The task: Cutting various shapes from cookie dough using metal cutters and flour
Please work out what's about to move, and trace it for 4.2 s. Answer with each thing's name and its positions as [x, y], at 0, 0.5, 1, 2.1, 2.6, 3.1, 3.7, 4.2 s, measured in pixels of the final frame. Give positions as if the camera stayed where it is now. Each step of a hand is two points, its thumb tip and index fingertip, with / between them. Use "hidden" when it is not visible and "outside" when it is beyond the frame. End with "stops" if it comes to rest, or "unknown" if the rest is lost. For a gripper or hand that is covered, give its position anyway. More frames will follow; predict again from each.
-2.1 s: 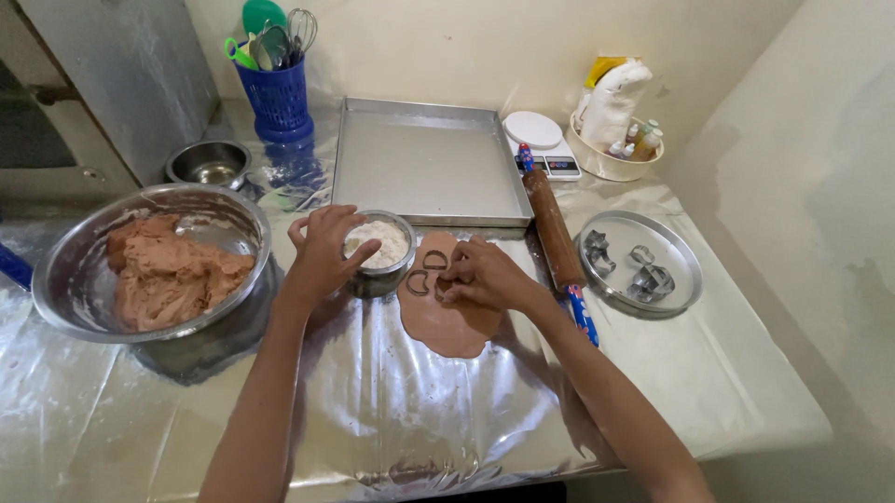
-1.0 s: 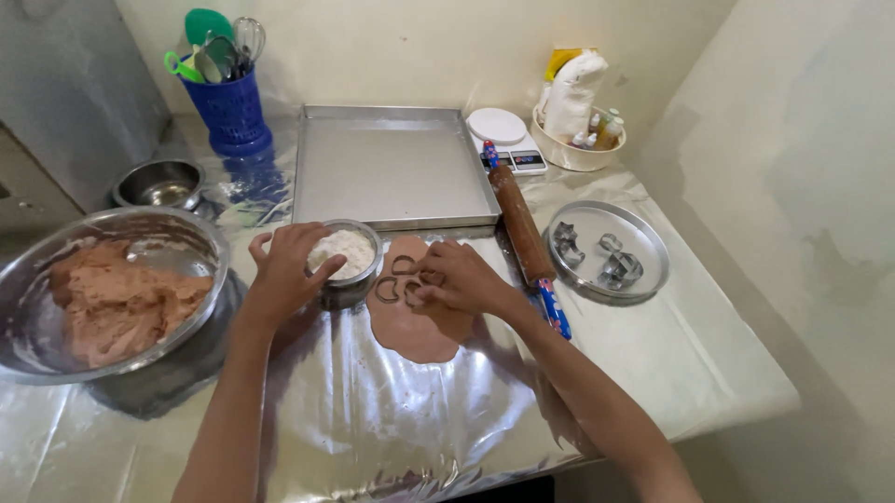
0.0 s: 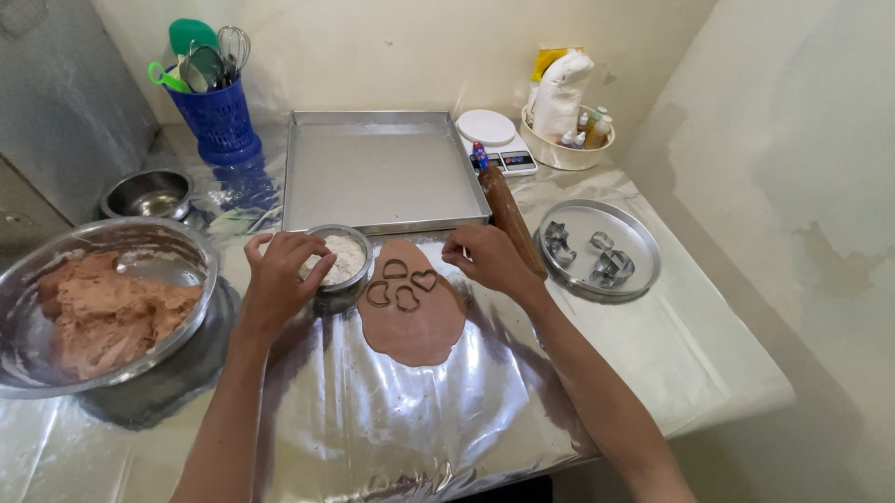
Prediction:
star-shaped metal cookie cutter: [557, 235] [557, 236] [556, 237] [420, 234] [342, 256] [348, 252] [337, 262] [337, 264]
left hand: [332, 259]/[324, 255] [334, 259]/[332, 245] [326, 255]/[321, 229] [346, 289]/[297, 217] [348, 299]/[297, 217] stops
right hand: [446, 258]/[450, 253] [513, 217]/[516, 212] [576, 240]/[565, 231] [424, 249]/[419, 218] [350, 268]/[335, 250] [360, 260]/[345, 246] [348, 267]/[331, 256] [350, 269]/[336, 260]

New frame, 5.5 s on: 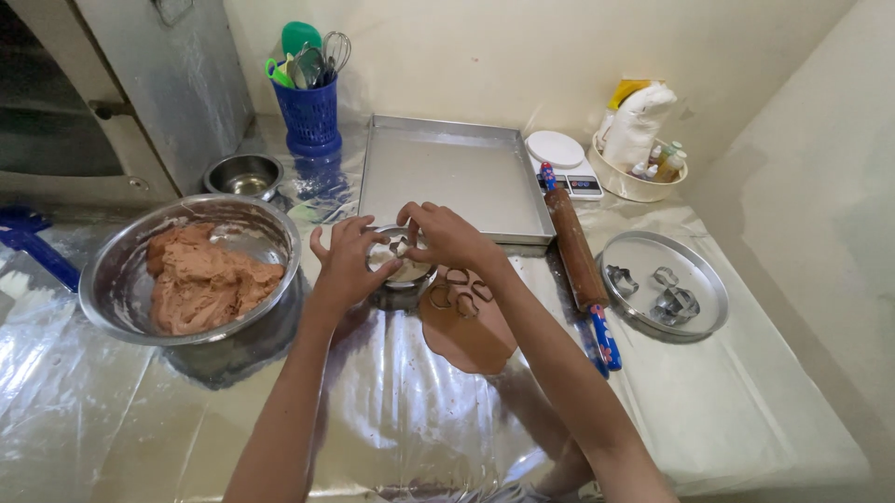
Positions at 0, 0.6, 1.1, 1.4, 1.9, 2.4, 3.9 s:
star-shaped metal cookie cutter: [399, 247] [397, 243] [400, 245] [400, 243] [399, 245] [413, 246] [497, 316]
right hand: [408, 254]/[402, 225] [408, 252]/[406, 226] [423, 245]/[407, 221] [420, 247]/[408, 226] [410, 258]/[397, 232] [425, 254]/[414, 234] [506, 331]/[489, 289]

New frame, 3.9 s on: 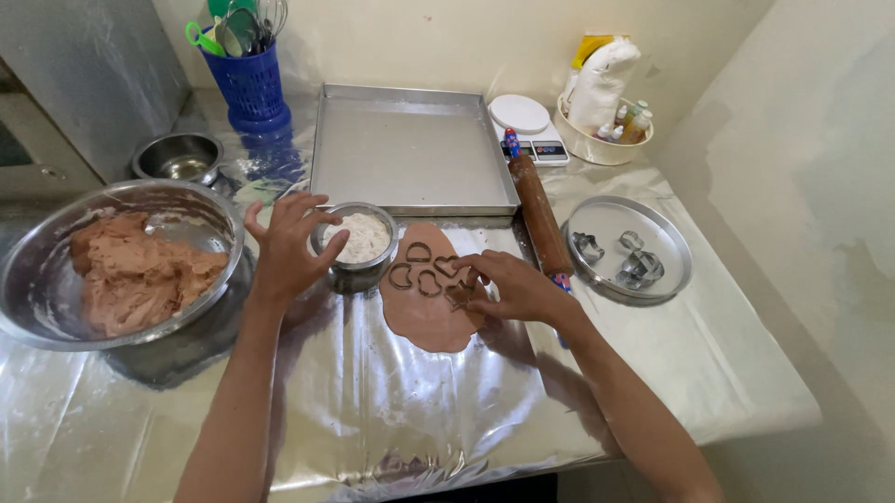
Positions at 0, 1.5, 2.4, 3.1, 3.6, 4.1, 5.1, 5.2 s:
right hand: [470, 308]/[451, 266] [472, 311]/[455, 274] [425, 236]/[430, 198] [405, 246]/[408, 209] [403, 250]/[405, 211] [401, 253]/[405, 215] [402, 264]/[402, 222] [404, 262]/[402, 222]

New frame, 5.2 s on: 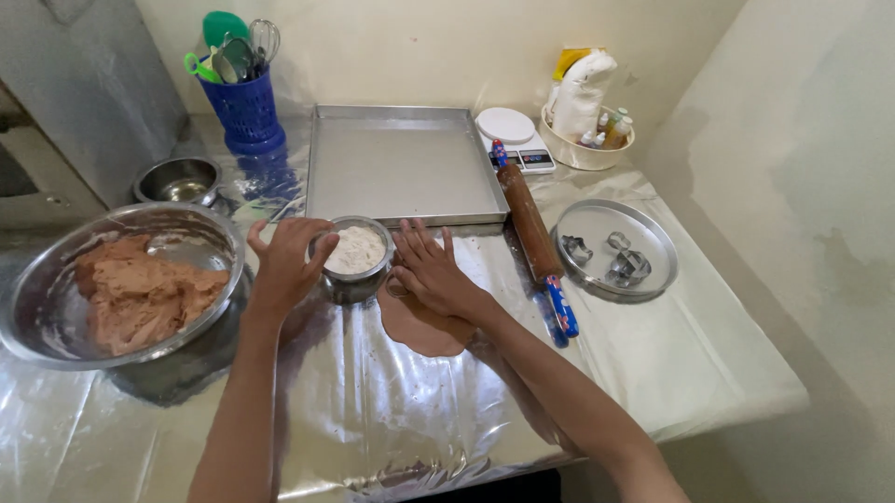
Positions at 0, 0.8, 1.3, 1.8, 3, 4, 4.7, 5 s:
large rounded metal cookie cutter: [631, 265] [631, 265] [631, 265] [631, 265] [550, 203] [419, 316] stops
left hand: [335, 238]/[330, 228] [350, 249]/[346, 238] [350, 249]/[344, 239] [344, 244]/[342, 234] stops
right hand: [400, 271]/[397, 232] [420, 252]/[427, 250] [432, 240]/[433, 234] [603, 212]/[605, 211] [560, 195]/[558, 185] [413, 310]/[406, 294] stops

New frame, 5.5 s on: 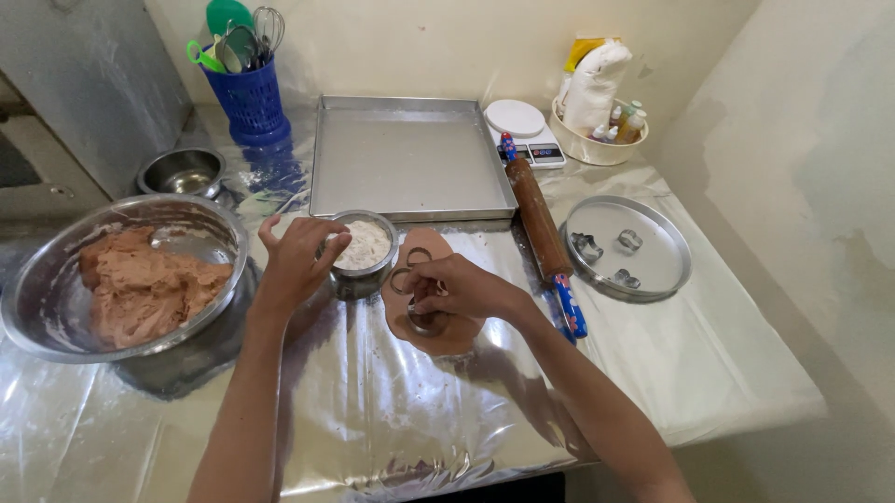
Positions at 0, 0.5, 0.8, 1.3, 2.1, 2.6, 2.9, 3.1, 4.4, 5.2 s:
large rounded metal cookie cutter: [427, 317] [417, 250] [360, 234] [360, 250] [363, 249] [356, 237] [370, 235] stops
left hand: [347, 237]/[344, 234] [363, 272]/[322, 207] [366, 288]/[317, 202] stops
right hand: [418, 311]/[409, 292] [411, 234]/[408, 218] [354, 217]/[353, 204] [352, 236]/[349, 222] [364, 239]/[362, 234] [362, 226]/[361, 217] [372, 221]/[374, 213] stops

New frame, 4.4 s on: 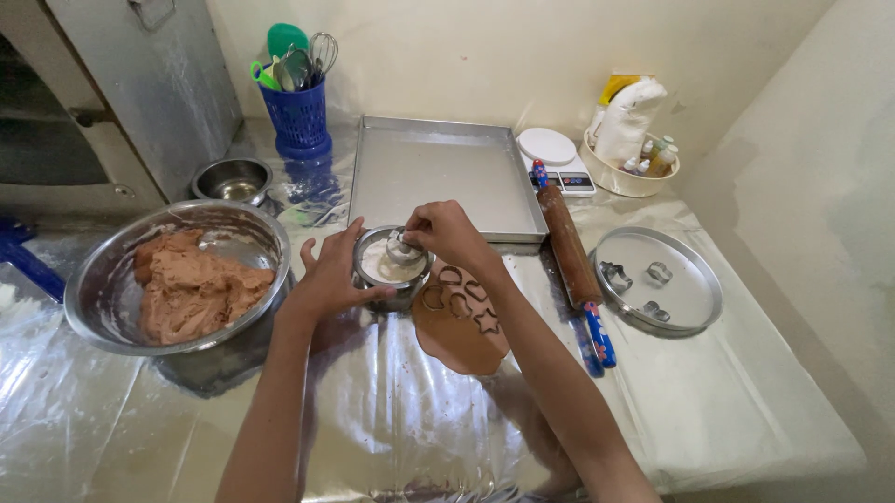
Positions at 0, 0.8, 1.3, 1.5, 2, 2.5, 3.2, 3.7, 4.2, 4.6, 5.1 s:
large rounded metal cookie cutter: [404, 249] [406, 247] [407, 248] [406, 247] [404, 247] [408, 246] [442, 277] [458, 335] stops
right hand: [407, 236]/[409, 230] [407, 236]/[411, 229] [407, 234]/[411, 228] [408, 233]/[411, 228] [411, 230]/[411, 225] [413, 233]/[415, 226] [450, 263]/[443, 251] [467, 323]/[461, 313] stops

